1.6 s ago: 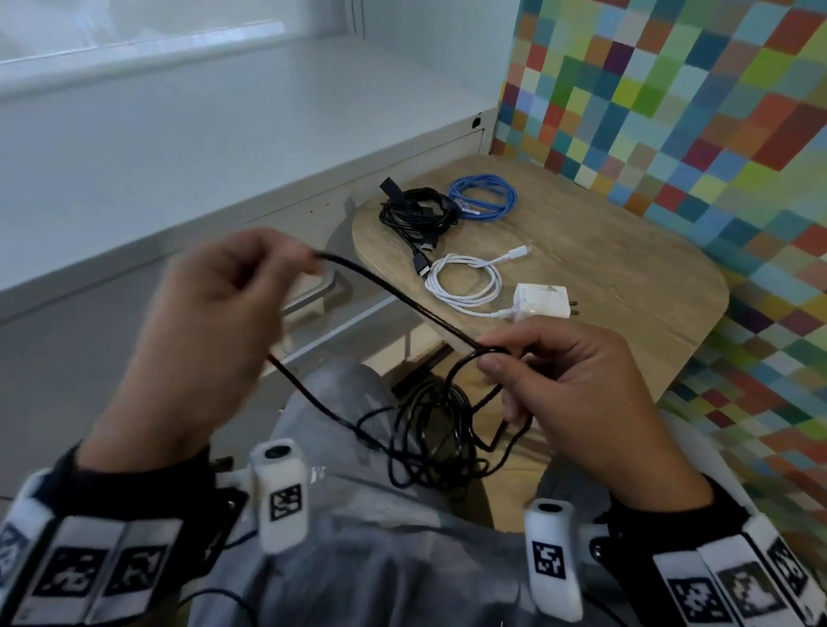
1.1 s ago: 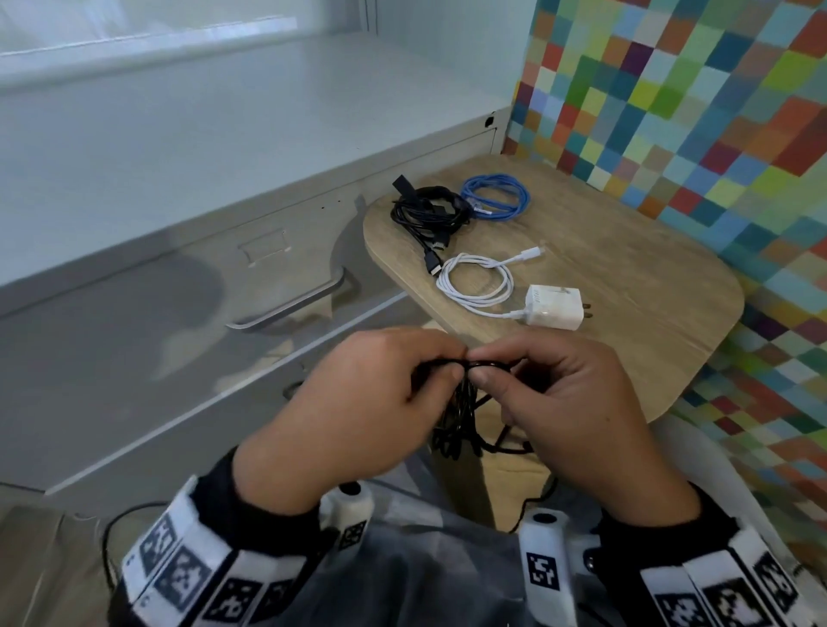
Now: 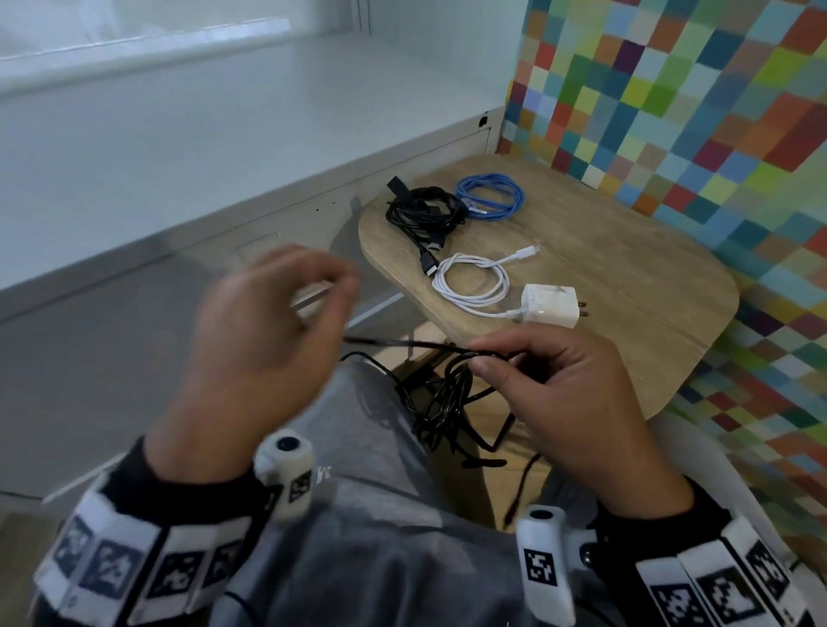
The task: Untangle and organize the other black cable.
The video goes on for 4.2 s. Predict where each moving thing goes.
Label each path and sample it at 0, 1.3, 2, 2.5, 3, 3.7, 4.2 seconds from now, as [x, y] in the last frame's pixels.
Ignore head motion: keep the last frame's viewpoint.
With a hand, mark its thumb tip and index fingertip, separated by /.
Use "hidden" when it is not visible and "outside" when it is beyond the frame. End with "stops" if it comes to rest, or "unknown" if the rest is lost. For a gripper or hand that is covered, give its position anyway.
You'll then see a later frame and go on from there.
long thin black cable: [443, 401] [460, 395] [431, 349] [391, 337] [432, 356] [434, 347] [447, 349]
left hand: [350, 272]/[356, 277] [233, 232]/[248, 255] [412, 317]/[404, 349] [335, 260]/[352, 299] [409, 292]/[405, 334] [400, 283]/[412, 319] [436, 308]/[436, 313]
right hand: [471, 364]/[470, 349] [521, 338]/[518, 338] [578, 303]/[576, 286] [527, 330]/[518, 279] [456, 360]/[468, 359] [487, 342]/[491, 317] [467, 339]/[455, 328]

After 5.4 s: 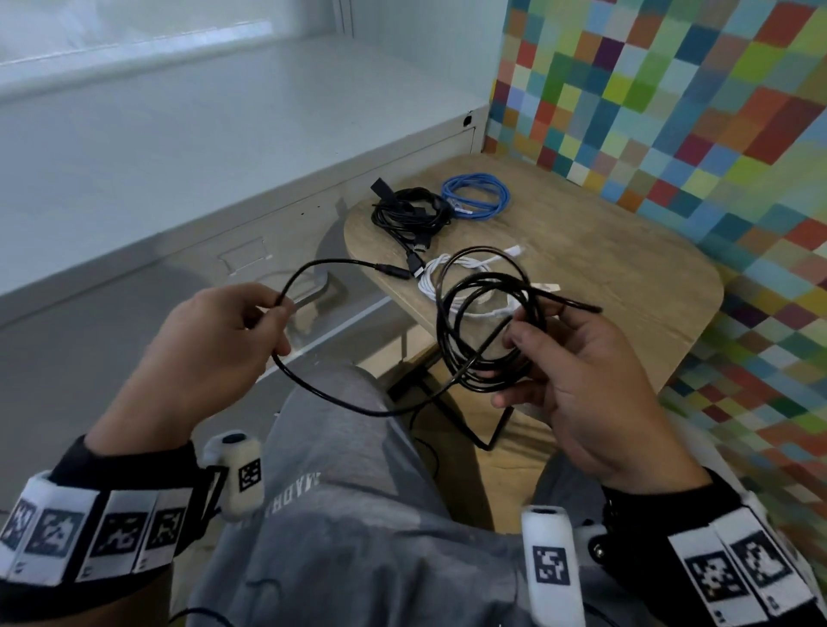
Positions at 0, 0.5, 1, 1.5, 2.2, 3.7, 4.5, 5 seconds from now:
long thin black cable: [472, 339] [428, 402] [424, 381] [389, 377] [380, 369] [366, 381] [368, 391] [324, 344]
left hand: [289, 305]/[298, 322] [416, 376]/[426, 347] [388, 329]/[409, 330] [375, 313]/[369, 326] [373, 297]/[368, 313] [382, 392]/[380, 373] [377, 386]/[394, 379] [305, 297]/[318, 280]
right hand: [512, 327]/[510, 322] [465, 365]/[452, 343] [475, 333]/[466, 316] [547, 317]/[551, 288] [462, 368]/[463, 346] [638, 275]/[630, 271] [433, 375]/[416, 333] [465, 355]/[448, 361]

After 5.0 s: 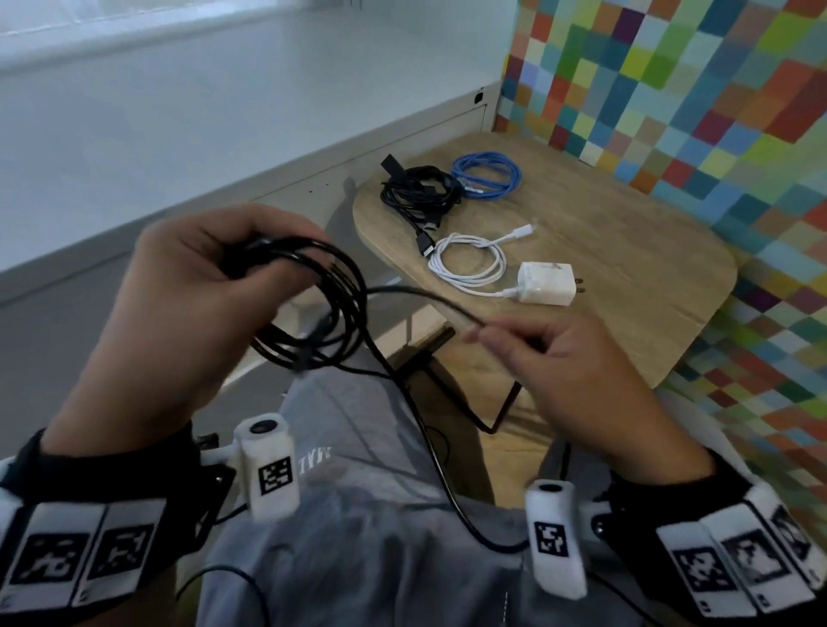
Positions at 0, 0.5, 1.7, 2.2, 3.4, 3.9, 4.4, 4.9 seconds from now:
long thin black cable: [339, 317] [392, 309] [447, 347] [444, 349] [405, 296] [433, 323] [435, 335] [429, 318]
left hand: [320, 267]/[335, 249] [364, 300]/[380, 231] [400, 328]/[412, 319] [398, 311]/[420, 317] [367, 266]/[384, 263] [400, 305]/[441, 308] [410, 293]/[422, 267] [246, 205]/[264, 201]
right hand: [478, 331]/[460, 337] [509, 304]/[499, 281] [500, 330]/[479, 305] [479, 344]/[482, 336] [490, 347]/[490, 341] [482, 351]/[494, 356] [475, 339]/[506, 338] [486, 325]/[493, 342]

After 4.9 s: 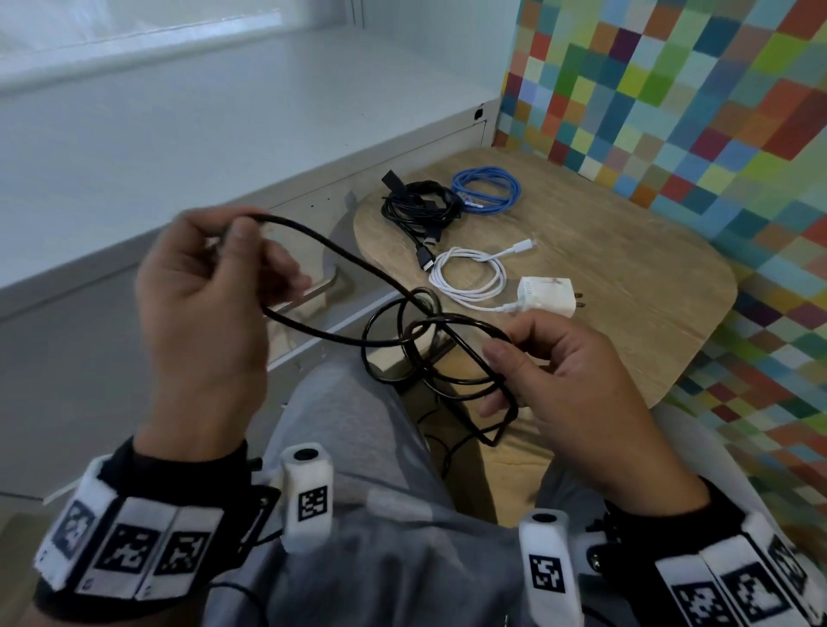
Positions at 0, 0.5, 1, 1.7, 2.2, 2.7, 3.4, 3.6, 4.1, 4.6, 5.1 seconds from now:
long thin black cable: [426, 336] [426, 367] [445, 345] [428, 369] [440, 362] [450, 351] [418, 333] [401, 311] [426, 360] [436, 373] [460, 338]
left hand: [247, 224]/[264, 221] [366, 334]/[374, 329] [306, 250]/[300, 283] [380, 330]/[392, 332] [383, 334]/[406, 302] [295, 272]/[309, 264] [307, 259]/[310, 285] [243, 225]/[259, 250] [407, 356]/[416, 298] [240, 227]/[256, 240] [435, 367]/[418, 357]
right hand: [484, 342]/[490, 360] [476, 355]/[476, 365] [514, 331]/[510, 340] [480, 348]/[478, 357] [471, 343]/[471, 352] [499, 334]/[497, 344] [500, 339]/[492, 349] [483, 344]/[477, 353] [500, 337]/[487, 349] [510, 333]/[491, 347] [545, 301]/[524, 327]

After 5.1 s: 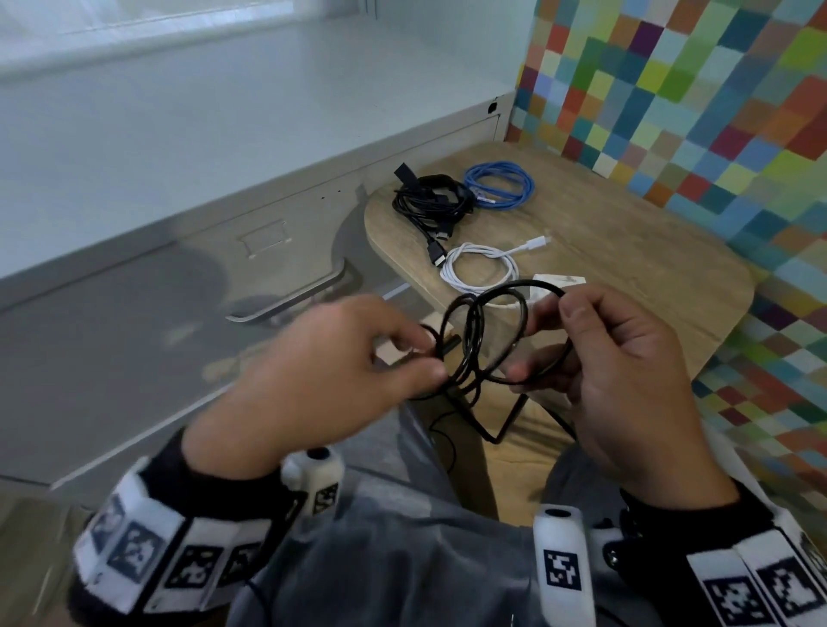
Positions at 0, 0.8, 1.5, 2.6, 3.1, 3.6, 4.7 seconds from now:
long thin black cable: [476, 334] [519, 314] [439, 378] [488, 403] [467, 344] [447, 351] [402, 327]
left hand: [450, 363]/[431, 352] [218, 195]/[244, 224] [432, 333]/[431, 262] [470, 337]/[474, 352] [412, 291]/[402, 325] [359, 268]/[356, 295] [322, 237]/[324, 256]
right hand: [563, 298]/[542, 324] [608, 295]/[596, 290] [519, 330]/[485, 316] [481, 364]/[478, 349] [505, 341]/[518, 328] [547, 306]/[501, 345] [517, 371]/[492, 334]

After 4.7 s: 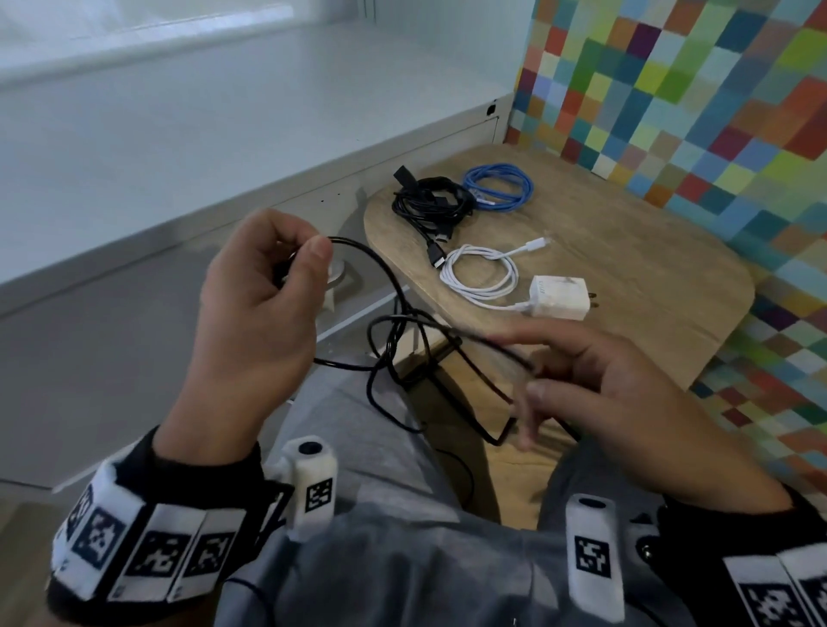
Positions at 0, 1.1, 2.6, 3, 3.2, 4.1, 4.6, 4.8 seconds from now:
long thin black cable: [401, 330] [462, 335] [436, 325] [414, 333] [395, 316] [418, 372] [391, 344] [425, 355]
left hand: [320, 241]/[322, 259] [435, 311]/[438, 320] [420, 294]/[413, 299] [370, 280]/[363, 300] [345, 261]/[337, 277] [430, 314]/[404, 319] [376, 279]/[356, 298] [420, 294]/[404, 311]
right hand: [516, 374]/[490, 336] [535, 393]/[525, 424] [450, 362]/[452, 278] [608, 265]/[594, 277] [588, 295]/[585, 253] [467, 360]/[463, 330] [541, 321]/[524, 279] [432, 389]/[422, 336]

